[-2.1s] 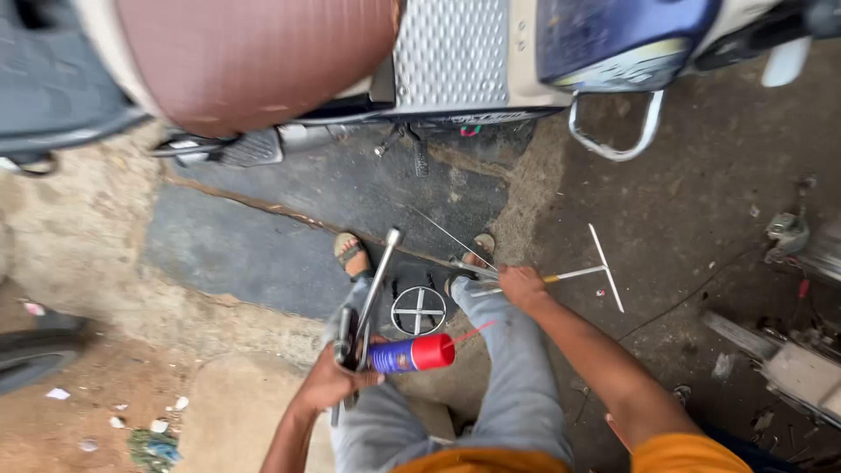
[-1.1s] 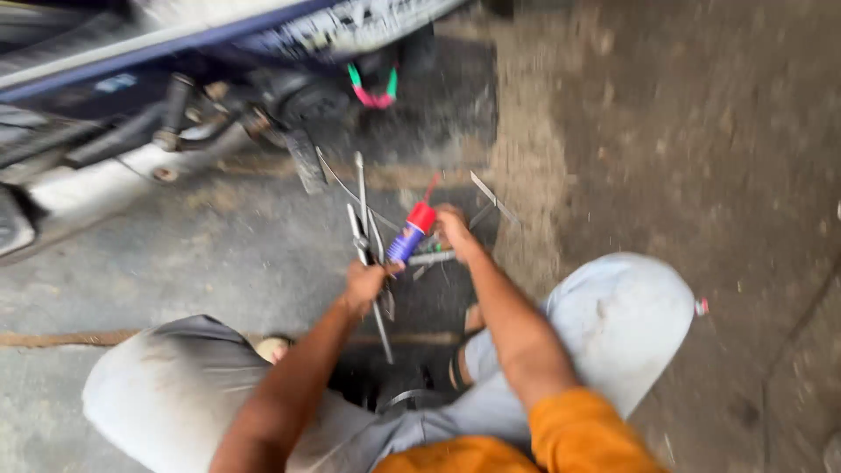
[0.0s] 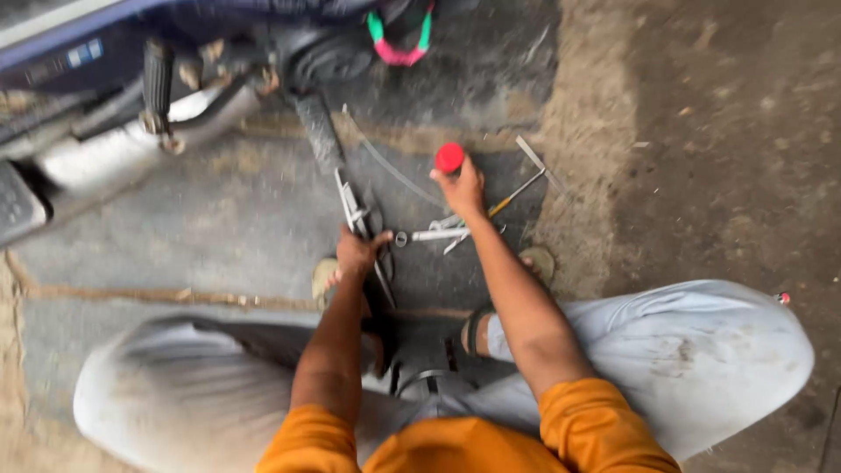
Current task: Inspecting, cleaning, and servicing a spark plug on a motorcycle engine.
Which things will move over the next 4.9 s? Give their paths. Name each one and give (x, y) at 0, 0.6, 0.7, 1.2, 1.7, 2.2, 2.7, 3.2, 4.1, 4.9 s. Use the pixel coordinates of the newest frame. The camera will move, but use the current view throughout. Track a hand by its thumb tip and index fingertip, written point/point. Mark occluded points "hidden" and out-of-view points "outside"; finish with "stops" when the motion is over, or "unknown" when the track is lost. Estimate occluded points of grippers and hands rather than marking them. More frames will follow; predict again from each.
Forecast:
blue spray can with red cap: (449, 162) (459, 185) stops
long silver ring spanner: (434, 235) (434, 235) (434, 235) (443, 263) (433, 286) stops
bunch of pliers and steel socket wrenches: (360, 230) (366, 229) (365, 235) (365, 249) (380, 266) stops
long thin steel cable: (418, 191) (448, 198) (462, 208) (518, 262) stops
spark plug cap on lead: hidden hidden hidden hidden hidden hidden hidden hidden (430, 89) (443, 123)
left hand: (391, 235)/(352, 229) (354, 240)/(343, 238) (347, 224)/(337, 227) (412, 271)/(409, 266) (438, 233)/(432, 221) outside outside outside (367, 7)/(340, 27) (447, 82)/(431, 91)
right hand: (429, 174)/(450, 151) (513, 184)/(526, 180) (531, 194)/(541, 193) (456, 267)/(471, 264) (452, 247)/(459, 238) outside/(419, 21) outside/(393, 4) outside (419, 85)/(426, 70) (567, 148)/(571, 149)

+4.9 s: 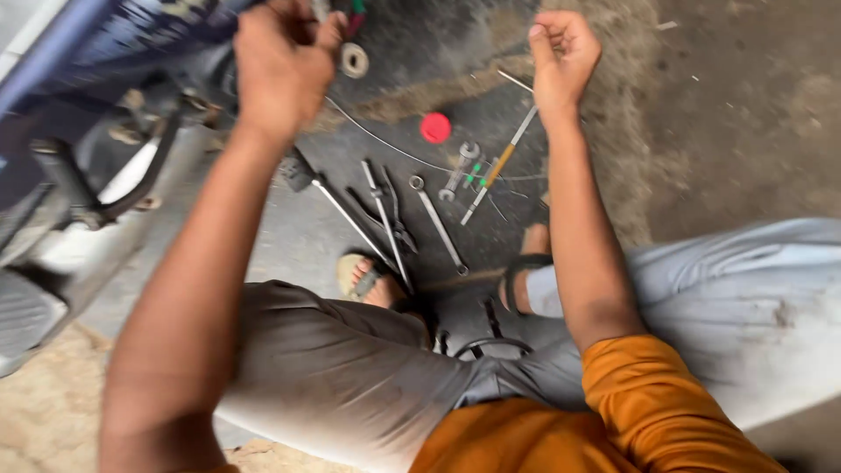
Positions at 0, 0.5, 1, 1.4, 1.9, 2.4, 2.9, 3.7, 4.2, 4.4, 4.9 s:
long silver ring spanner: (439, 225) (426, 213) (422, 107) outside outside outside outside (439, 14) outside outside outside
spark plug cap on lead: (351, 59) (341, 45) (323, 56) (294, 55) (309, 58) (313, 55) (318, 54) (325, 34) (328, 42) (317, 36) (337, 60)
left hand: (331, 10)/(322, 27) (330, 23)/(336, 33) (314, 20)/(288, 36) (304, 19)/(275, 41) (314, 21)/(292, 41) (317, 18)/(295, 41) (326, 16)/(301, 35) (330, 7)/(298, 38) (340, 1)/(303, 30) (328, 0)/(286, 25) (339, 24)/(326, 49)
right hand: (534, 25)/(540, 24) (428, 237)/(444, 233) (428, 146)/(406, 137) (383, 15)/outside outside (339, 23)/outside (350, 14)/outside (400, 50)/(411, 8) (391, 16)/outside (379, 18)/outside (387, 57)/outside

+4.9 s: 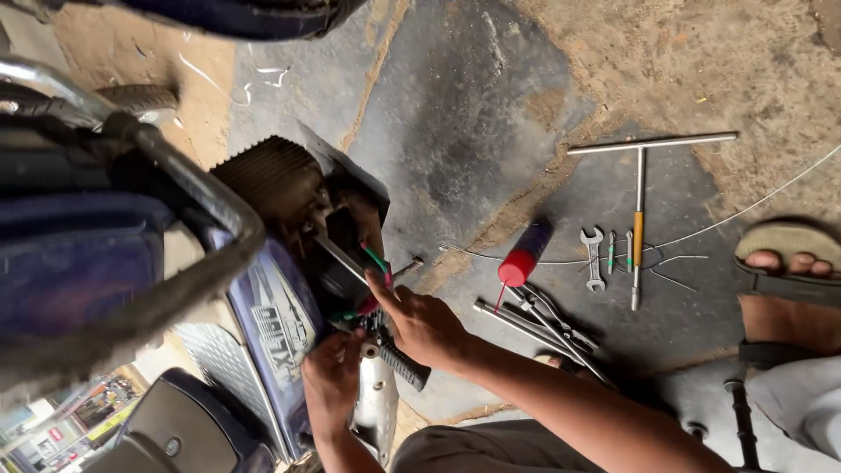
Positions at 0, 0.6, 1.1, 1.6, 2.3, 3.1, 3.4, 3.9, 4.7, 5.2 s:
long silver ring spanner: (350, 265) (359, 252) (365, 255) (358, 187) (346, 211) (356, 207) (358, 206) (343, 215) (353, 201) (396, 208)
spark plug cap on lead: (369, 351) (369, 350) (364, 341) (360, 332) (368, 325) (366, 323) (368, 323) (370, 320) (362, 323) (359, 321)
spark plug: (310, 231) (312, 213) (303, 202) (297, 205) (307, 188) (307, 194) (308, 195) (305, 186) (302, 192) (298, 193)
left hand: (358, 334)/(363, 345) (358, 330)/(354, 335) (348, 320)/(344, 323) (348, 314)/(347, 323) (356, 306)/(356, 313) (355, 302)/(354, 313) (356, 301)/(357, 311) (359, 302)/(359, 310) (352, 303)/(355, 312) (345, 299)/(342, 314)
right hand: (400, 317)/(378, 265) (400, 322)/(396, 275) (381, 345)/(369, 304) (395, 252)/(392, 204) (396, 256)/(378, 208) (410, 221)/(388, 204) (410, 228)/(388, 203) (399, 248)/(368, 205) (411, 222)/(379, 198) (424, 233)/(426, 215)

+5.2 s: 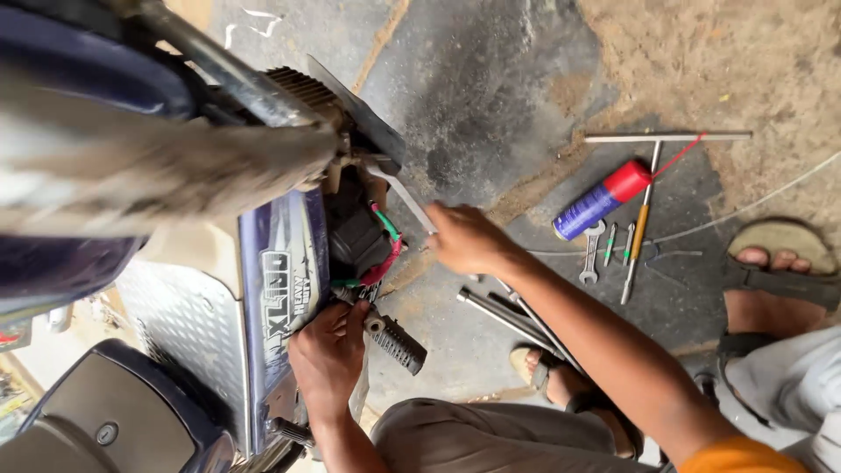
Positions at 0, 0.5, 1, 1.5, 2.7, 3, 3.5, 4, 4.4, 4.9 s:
long silver ring spanner: (418, 213) (537, 222) stops
spark plug: (313, 188) (311, 188) (308, 189) (321, 184) (326, 190) (331, 192) (338, 182) stops
right hand: (437, 240)/(439, 223) (389, 183)/(393, 180) (335, 184)/(326, 179) (336, 188)/(332, 180) (338, 195)/(345, 192) (349, 207)/(350, 187) (350, 193)/(351, 183) (341, 180)/(345, 175) (348, 199)/(348, 182) (333, 185)/(347, 181)

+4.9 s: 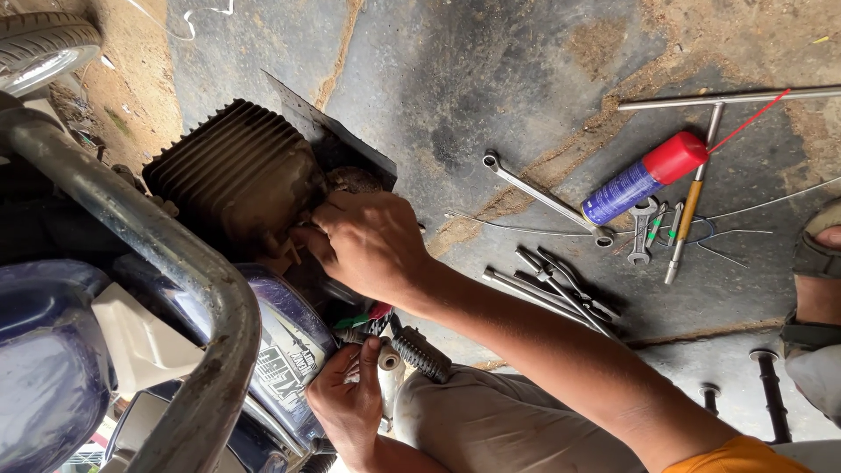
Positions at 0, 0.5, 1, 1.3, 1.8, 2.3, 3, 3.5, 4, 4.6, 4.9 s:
right hand: (304, 234)/(319, 224) (305, 234)/(317, 223) (322, 238)/(326, 227) (338, 239)/(325, 217) (335, 250)/(325, 233) (335, 248)/(324, 230) (320, 241)/(331, 235) (319, 247)/(325, 232) stops

